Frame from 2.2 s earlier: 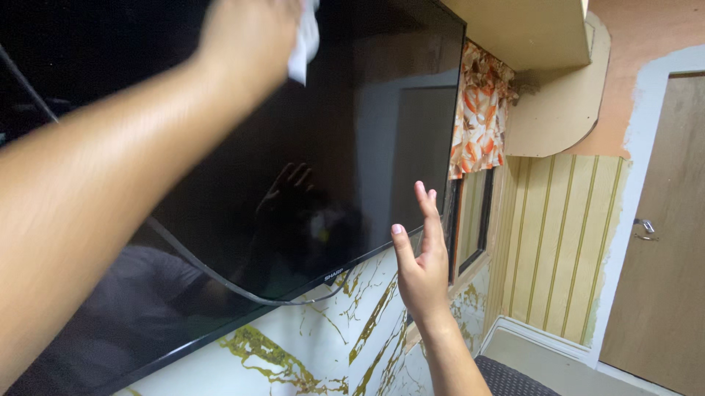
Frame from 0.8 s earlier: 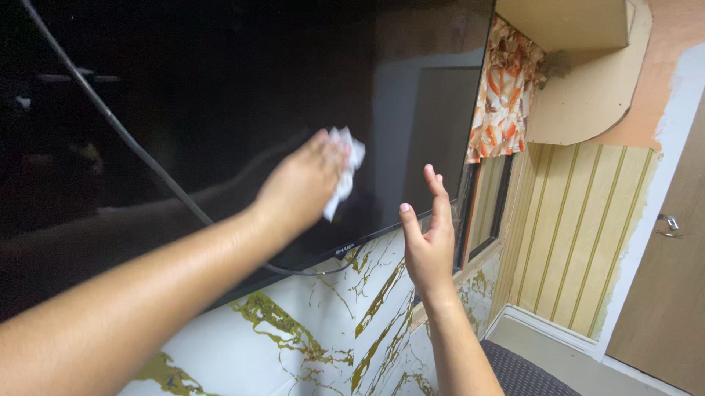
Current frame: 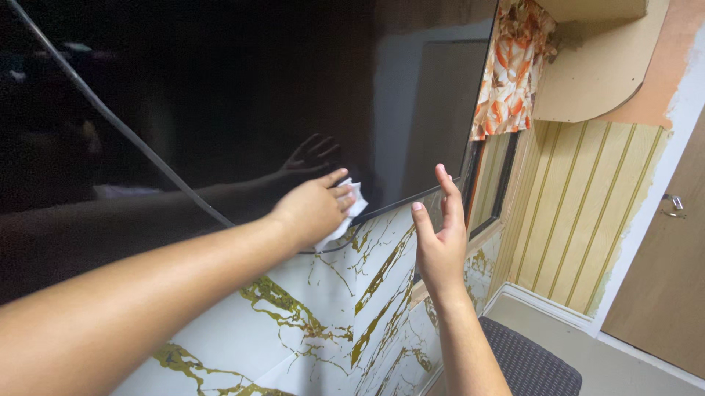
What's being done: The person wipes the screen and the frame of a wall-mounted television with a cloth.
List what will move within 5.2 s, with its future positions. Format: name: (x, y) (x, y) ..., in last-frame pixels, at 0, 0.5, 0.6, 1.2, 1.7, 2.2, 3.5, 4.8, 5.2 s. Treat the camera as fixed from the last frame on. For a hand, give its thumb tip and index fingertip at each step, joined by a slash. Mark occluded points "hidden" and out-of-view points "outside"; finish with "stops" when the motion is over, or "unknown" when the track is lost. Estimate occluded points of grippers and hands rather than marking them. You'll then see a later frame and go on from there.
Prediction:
white cleaning cloth: (348, 207) (359, 211) (351, 216) (388, 192) (365, 221) (345, 217) hidden outside (343, 112)
left hand: (329, 224)/(347, 209) (337, 234)/(346, 221) (328, 238)/(337, 226) (371, 221)/(386, 198) (343, 249)/(358, 227) (320, 248)/(327, 233) unknown
right hand: (416, 204)/(439, 167) (419, 215)/(438, 181) (417, 216)/(436, 183) (415, 225)/(424, 196) (399, 239)/(409, 211) (402, 250)/(411, 222) (400, 252)/(408, 223) (403, 238)/(412, 211) (350, 163)/(352, 132)

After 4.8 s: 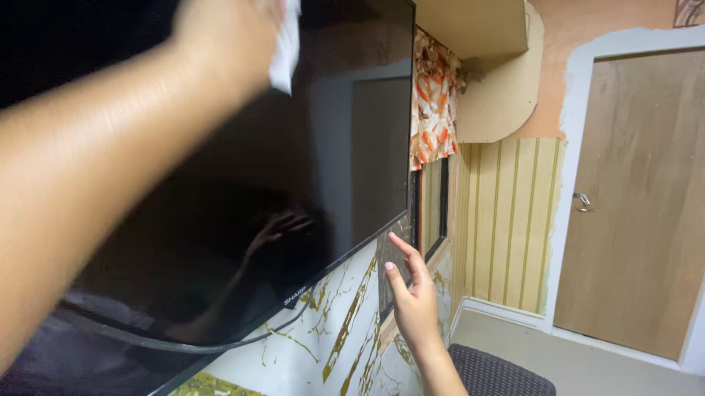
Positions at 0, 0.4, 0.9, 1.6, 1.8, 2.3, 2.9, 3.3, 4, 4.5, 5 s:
white cleaning cloth: (285, 46) (317, 152) (316, 173) outside (322, 38) (331, 180) (316, 30) (323, 174) outside (295, 120) outside
left hand: (266, 66)/(278, 10) (304, 172)/(330, 136) (289, 121)/(313, 85) (272, 61)/(276, 28) (267, 62)/(272, 30) (268, 89)/(276, 64) (300, 168)/(308, 144) (294, 169)/(301, 144) (291, 184)/(299, 158) (296, 204)/(306, 180) (323, 253)/(337, 235)
right hand: (387, 262)/(390, 235) (331, 199)/(329, 170) (304, 200)/(311, 170) (310, 13)/outside (315, 71)/(313, 34) (326, 203)/(321, 176) (305, 53)/(315, 13) (318, 194)/(314, 163) (293, 23)/outside (294, 137)/(290, 120) outside

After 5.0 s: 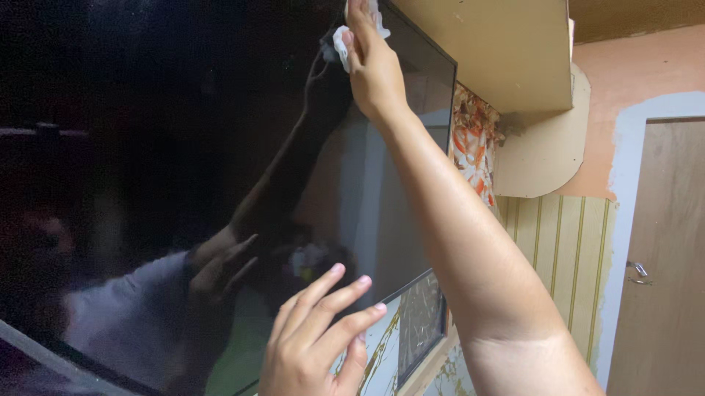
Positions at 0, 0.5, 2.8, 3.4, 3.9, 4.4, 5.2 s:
white cleaning cloth: (355, 33) (338, 122) hidden hidden (328, 96) (312, 306) (291, 325)
left hand: (356, 333)/(373, 313) (357, 333)/(375, 316) (350, 351)/(369, 335) (345, 348)/(365, 336) (322, 345)/(343, 321) (294, 341)/(314, 312) (278, 364)/(296, 330)
right hand: (345, 35)/(351, 2) (331, 134)/(330, 108) unknown

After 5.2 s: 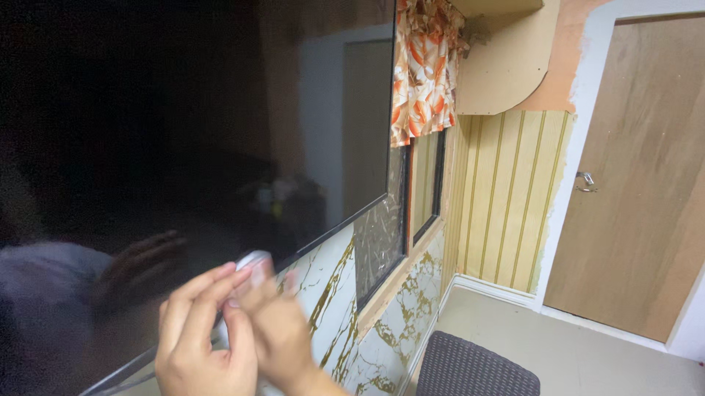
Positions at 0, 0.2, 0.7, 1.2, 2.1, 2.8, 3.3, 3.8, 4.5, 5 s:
white cleaning cloth: (251, 267) (235, 279) (239, 275) (254, 281) (277, 275) (314, 242) (304, 237) (333, 217) (336, 215) (297, 236)
left hand: (231, 305)/(244, 273) (239, 318)/(249, 290) (240, 323)/(252, 285) (247, 319)/(253, 285) (266, 306)/(269, 283) (309, 270)/(321, 220) (311, 271)/(319, 250) (299, 277)/(309, 256) (298, 278)/(307, 257) (298, 284)/(308, 263)
right hand: (241, 315)/(240, 284) (235, 319)/(234, 298) (251, 297)/(252, 285) (324, 301)/(328, 288) (359, 310)/(358, 308) (305, 272)/(312, 249) (296, 264)/(296, 250) (328, 230)/(328, 220) (333, 225)/(333, 215) (294, 260)/(295, 251)

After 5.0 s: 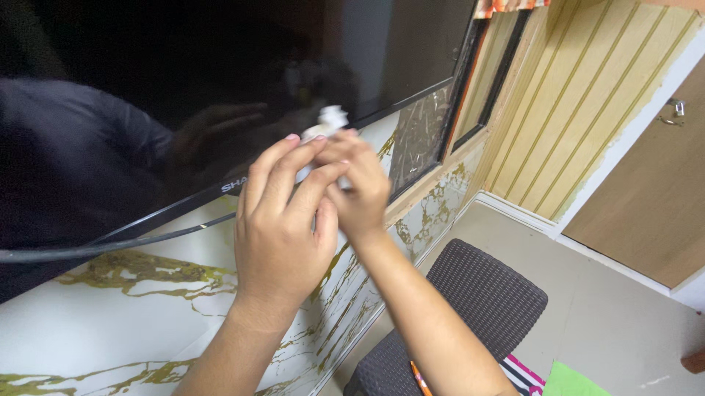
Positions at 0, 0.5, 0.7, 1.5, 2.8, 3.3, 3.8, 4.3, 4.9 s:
white cleaning cloth: (326, 128) (343, 125) (334, 129) (342, 129) (343, 108) (404, 76) (349, 65) (293, 81) (402, 26)
left hand: (319, 197)/(338, 168) (322, 197)/(339, 169) (325, 197)/(342, 171) (317, 205)/(336, 177) (325, 217)/(342, 186) (323, 216)/(342, 184) (317, 205)/(332, 148) (319, 207)/(332, 151) (316, 212)/(334, 160)
right hand: (318, 163)/(320, 150) (336, 158)/(334, 143) (335, 163)/(330, 148) (341, 161)/(337, 140) (327, 146)/(334, 104) (389, 98)/(401, 62) (342, 99)/(337, 64) (291, 127)/(288, 79) (379, 60)/(404, 11)

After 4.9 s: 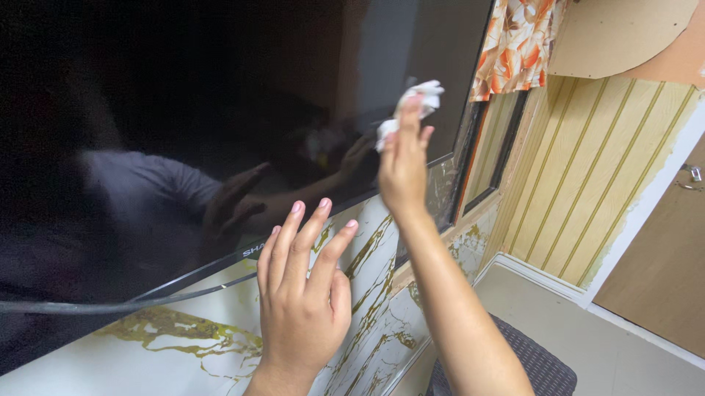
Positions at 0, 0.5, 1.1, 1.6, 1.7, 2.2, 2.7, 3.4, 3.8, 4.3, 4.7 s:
white cleaning cloth: (411, 108) (379, 96) (297, 100) (419, 68) (376, 55) (428, 22) (366, 17) outside outside outside outside
left hand: (332, 269)/(350, 224) (333, 277)/(351, 231) (330, 275)/(349, 231) (329, 275)/(348, 233) (334, 273)/(352, 230) (319, 228)/(343, 171) (309, 167)/(336, 109) (307, 75)/(333, 18) (264, 35)/outside outside outside
right hand: (392, 134)/(413, 97) (364, 131)/(375, 86) (289, 156)/(292, 100) (402, 91)/(420, 50) (360, 100)/(374, 45) (406, 45)/(428, 3) (350, 75)/(360, 7) (327, 70)/(333, 5) (339, 34)/outside (401, 7)/outside outside

